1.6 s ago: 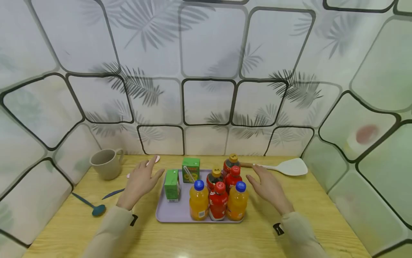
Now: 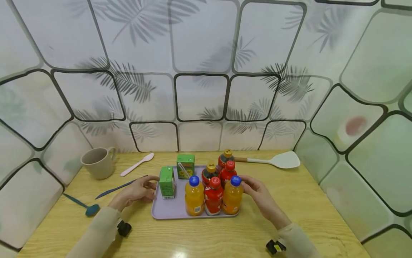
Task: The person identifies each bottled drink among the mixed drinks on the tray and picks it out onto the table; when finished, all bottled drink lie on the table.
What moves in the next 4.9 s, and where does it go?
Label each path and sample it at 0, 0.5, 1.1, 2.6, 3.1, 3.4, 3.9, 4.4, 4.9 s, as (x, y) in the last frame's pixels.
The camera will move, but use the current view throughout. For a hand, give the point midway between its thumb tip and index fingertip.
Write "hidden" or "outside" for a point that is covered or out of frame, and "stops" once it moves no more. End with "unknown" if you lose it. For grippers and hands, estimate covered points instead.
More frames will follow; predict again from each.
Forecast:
orange juice bottle with blue cap: (232, 196) (232, 196) (253, 185) (285, 173) (290, 172) (292, 171) stops
right hand: (237, 181) (231, 186) (255, 175) (288, 162) (296, 160) (297, 160) (298, 159) (303, 159) (298, 160)

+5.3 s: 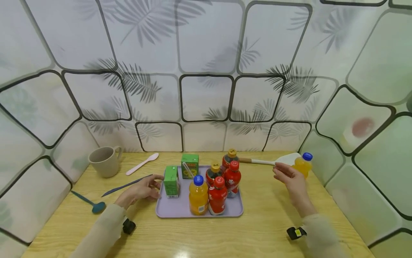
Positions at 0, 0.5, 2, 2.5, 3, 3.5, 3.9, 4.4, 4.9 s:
red bottle with red cap: (232, 178) (232, 178) (234, 180) (240, 177) (251, 178) (269, 178) (287, 180) (303, 181) (310, 184)
right hand: (274, 166) (249, 172) (233, 175) (240, 171) (251, 173) (271, 171) (291, 172) (307, 174) (314, 177)

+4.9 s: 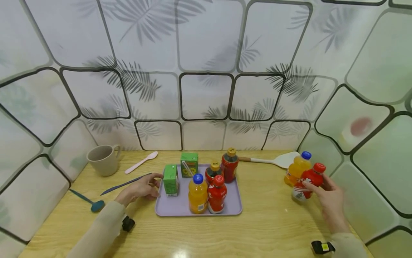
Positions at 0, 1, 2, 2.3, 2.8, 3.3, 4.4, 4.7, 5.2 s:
right hand: (312, 175) (315, 175) (317, 174) (322, 173) (296, 170) (268, 172) (237, 163) (234, 161) (230, 159)

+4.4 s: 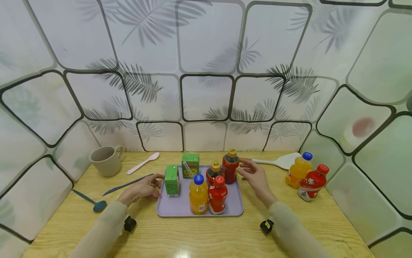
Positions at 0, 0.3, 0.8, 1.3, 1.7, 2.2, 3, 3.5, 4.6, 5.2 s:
dark tea bottle with red label and yellow cap: (230, 167) (230, 167) (230, 167) (231, 168) (234, 168) (247, 169) (258, 170) (265, 172) (279, 173) (281, 173)
right hand: (238, 164) (234, 162) (231, 159) (232, 160) (236, 159) (248, 160) (260, 161) (268, 162) (281, 165) (283, 164)

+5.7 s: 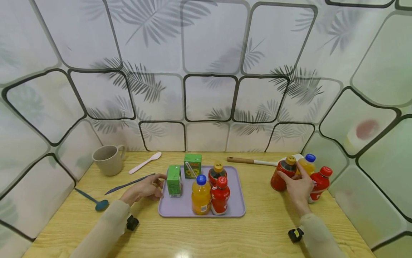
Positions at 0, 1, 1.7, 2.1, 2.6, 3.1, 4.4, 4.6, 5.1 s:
dark tea bottle with red label and yellow cap: (216, 176) (216, 176) (216, 176) (216, 176) (216, 176) (216, 176) (222, 176) (229, 175) (242, 177)
right hand: (288, 164) (289, 163) (276, 165) (254, 172) (233, 183) (227, 177) (221, 165) (229, 163) (242, 163)

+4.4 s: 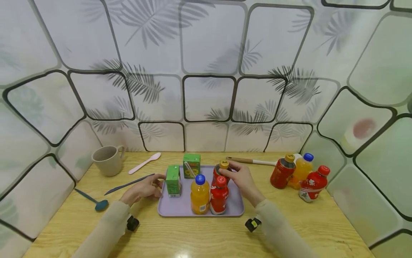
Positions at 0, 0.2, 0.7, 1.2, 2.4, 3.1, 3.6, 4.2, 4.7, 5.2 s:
dark tea bottle with red label and yellow cap: (221, 176) (228, 175) (240, 177) (253, 183) (280, 188) (291, 188) (294, 186) stops
right hand: (220, 165) (228, 163) (240, 162) (255, 167) (285, 172) (296, 172) (299, 170) (300, 170) (302, 166) (276, 170)

